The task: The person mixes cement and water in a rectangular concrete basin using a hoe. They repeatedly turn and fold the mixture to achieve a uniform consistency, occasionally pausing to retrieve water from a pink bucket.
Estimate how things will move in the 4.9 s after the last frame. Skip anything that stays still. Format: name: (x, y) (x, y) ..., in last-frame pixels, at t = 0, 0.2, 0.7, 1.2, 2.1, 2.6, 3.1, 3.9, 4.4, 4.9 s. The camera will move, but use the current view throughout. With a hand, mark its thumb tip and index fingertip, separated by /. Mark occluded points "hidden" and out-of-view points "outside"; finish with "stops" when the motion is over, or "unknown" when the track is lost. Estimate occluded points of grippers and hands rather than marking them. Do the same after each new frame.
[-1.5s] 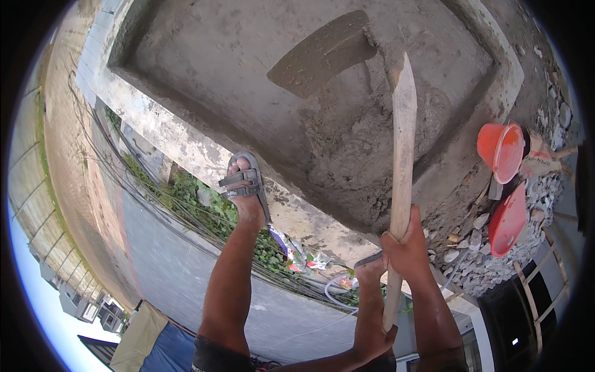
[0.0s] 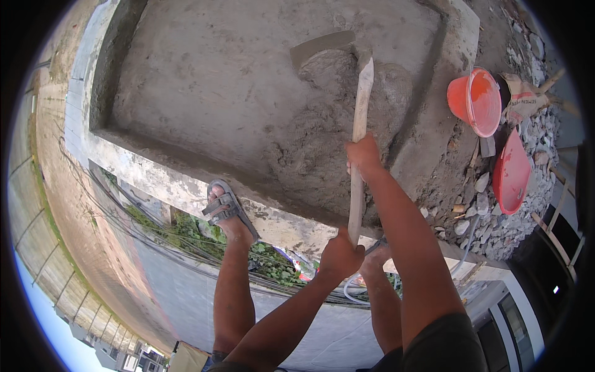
wooden-handled hoe: (360, 126) (377, 175) (392, 50) (387, 130) (445, 59) (433, 114) (380, 201) (350, 211) (332, 223) (418, 168)
left hand: (358, 247)/(344, 235) (363, 309)/(349, 298) (363, 169)/(348, 152) (354, 250)/(344, 239) (424, 148)/(416, 140) (415, 226)/(411, 218) (315, 343)/(308, 339) (323, 356)/(318, 355) (331, 354)/(327, 355) (351, 296)/(342, 289)
right hand: (346, 144)/(359, 139) (357, 213)/(368, 206) (368, 73)/(379, 73) (361, 151)/(366, 150) (425, 65)/(441, 62) (415, 107)/(419, 106) (343, 251)/(361, 244) (323, 265)/(341, 251) (318, 248)/(333, 234) (384, 173)/(394, 169)

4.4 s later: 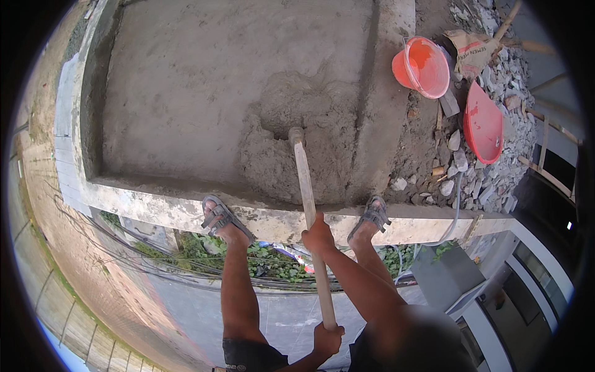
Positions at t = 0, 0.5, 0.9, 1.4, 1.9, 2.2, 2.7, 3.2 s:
wooden-handled hoe: (309, 205) (370, 143) (338, 215) (305, 200) (341, 130) (302, 208) (320, 364) (320, 364)
left hand: (341, 328)/(337, 331) (344, 268)/(336, 264) (312, 363)/(304, 361) (273, 320)/(262, 307) (322, 257)/(312, 246) (320, 312)/(301, 304) unknown
right hand: (307, 232)/(318, 218) (349, 156)/(359, 151) (315, 258)/(330, 250) (298, 201)/(308, 199) (331, 136)/(350, 135) (290, 257)/(303, 249) (426, 310)/(430, 305) outside/(377, 368)

